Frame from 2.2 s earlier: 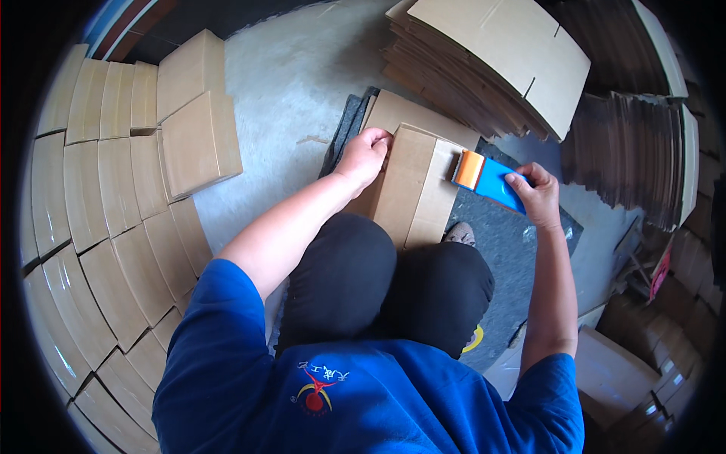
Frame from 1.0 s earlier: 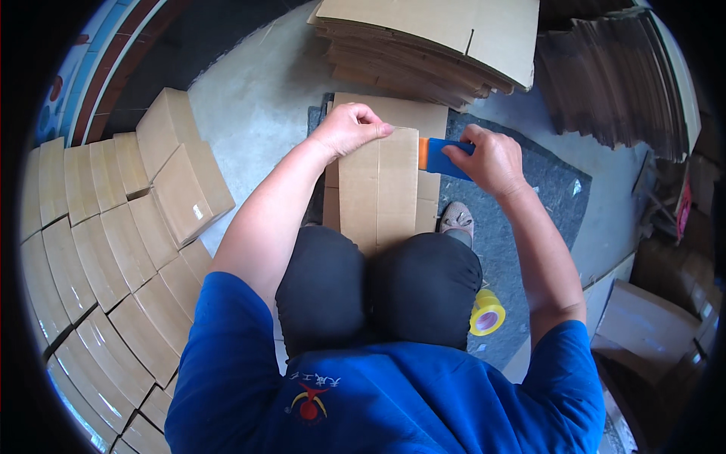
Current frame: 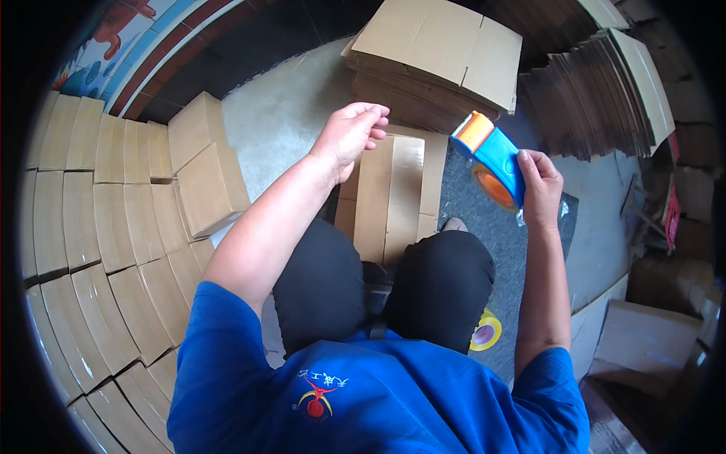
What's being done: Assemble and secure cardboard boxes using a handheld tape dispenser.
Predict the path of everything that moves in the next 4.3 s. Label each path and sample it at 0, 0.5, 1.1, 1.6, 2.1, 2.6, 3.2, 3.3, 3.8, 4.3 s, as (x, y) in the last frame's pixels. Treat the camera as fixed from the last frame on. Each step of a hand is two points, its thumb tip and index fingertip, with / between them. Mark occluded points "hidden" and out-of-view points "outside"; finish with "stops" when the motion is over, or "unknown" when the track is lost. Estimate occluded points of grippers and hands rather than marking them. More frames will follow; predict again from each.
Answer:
blue and orange tape dispenser: (491, 159) (479, 196) (465, 197) (495, 198) (447, 225) (443, 238) (440, 238) (446, 237) (476, 242) (445, 257)
left hand: (377, 110)/(382, 110) (366, 145)/(345, 141) (346, 153)/(344, 162) (411, 163)/(452, 176) (394, 209)/(407, 210) (348, 211)/(347, 216) (342, 222)/(331, 218) (380, 230)/(363, 207) (412, 257)/(394, 216) (411, 258)/(392, 215)
right hand: (519, 152)/(514, 154) (465, 182)/(465, 153) (444, 192)/(444, 189) (522, 196)/(520, 182) (464, 214)/(466, 211) (455, 233)/(461, 224) (444, 232)/(450, 221) (454, 233)/(460, 222) (478, 241)/(487, 227) (422, 253)/(428, 240)

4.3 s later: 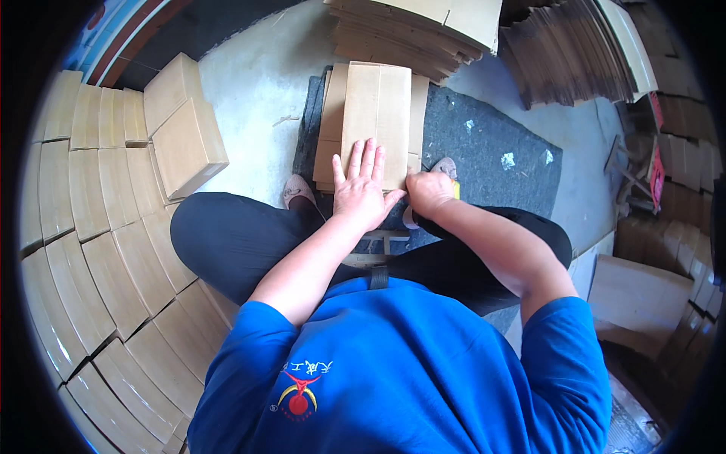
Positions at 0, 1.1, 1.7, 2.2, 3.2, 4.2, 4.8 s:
brown cardboard box: (377, 125) (396, 122) (399, 118) (380, 121) stops
blue and orange tape dispenser: (433, 193) (465, 164) (479, 159) (448, 139) (401, 106) (401, 108) (381, 107)
left hand: (399, 190)/(378, 145) (358, 135)/(325, 115) (355, 131)/(322, 115) (370, 106)/(410, 120) (314, 108)/(314, 116) (322, 113)/(323, 119) (324, 114)/(326, 122)
right hand: (410, 189)/(415, 177) (457, 157)/(465, 148) (474, 157)/(481, 147) (473, 138)/(469, 119) (403, 96)/(413, 87) (403, 99)/(410, 89) (384, 102)/(378, 87)

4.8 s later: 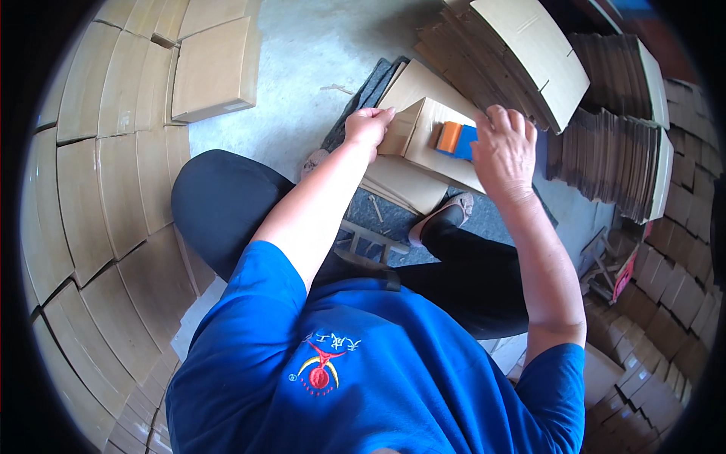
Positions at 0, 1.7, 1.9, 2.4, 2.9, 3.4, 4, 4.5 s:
brown cardboard box: (442, 148) (460, 153) (455, 152) (454, 152) (475, 155) (479, 160) (483, 155) (479, 154)
blue and orange tape dispenser: (471, 143) (473, 147) (484, 158) (534, 188) (532, 189) (547, 201) stops
left hand: (395, 108)/(390, 115) (421, 106)/(406, 104) (413, 107)/(399, 106) (403, 105)/(389, 106) (495, 183)/(502, 145) (503, 204)/(523, 162) (494, 202)/(515, 161) (492, 206)/(501, 167)
right hand: (477, 142)/(477, 124) (479, 148)/(498, 155) (496, 162)/(511, 164) (543, 190)/(547, 191) (539, 191)/(544, 193) (556, 203)/(558, 205) (547, 208)/(552, 209) (550, 212)/(558, 212)

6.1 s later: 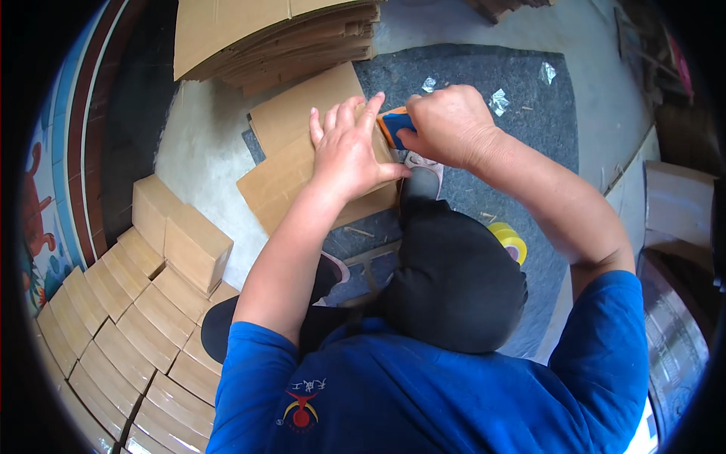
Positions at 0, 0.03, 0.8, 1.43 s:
blue and orange tape dispenser: (411, 127) (408, 128) (435, 140) (453, 149)
left hand: (401, 172)/(381, 107) (402, 172)/(380, 102) (386, 175)/(365, 128) (358, 166)/(348, 149)
right hand: (410, 132)/(428, 120) (407, 132)/(426, 121) (399, 150)/(383, 114) (425, 156)/(400, 132)

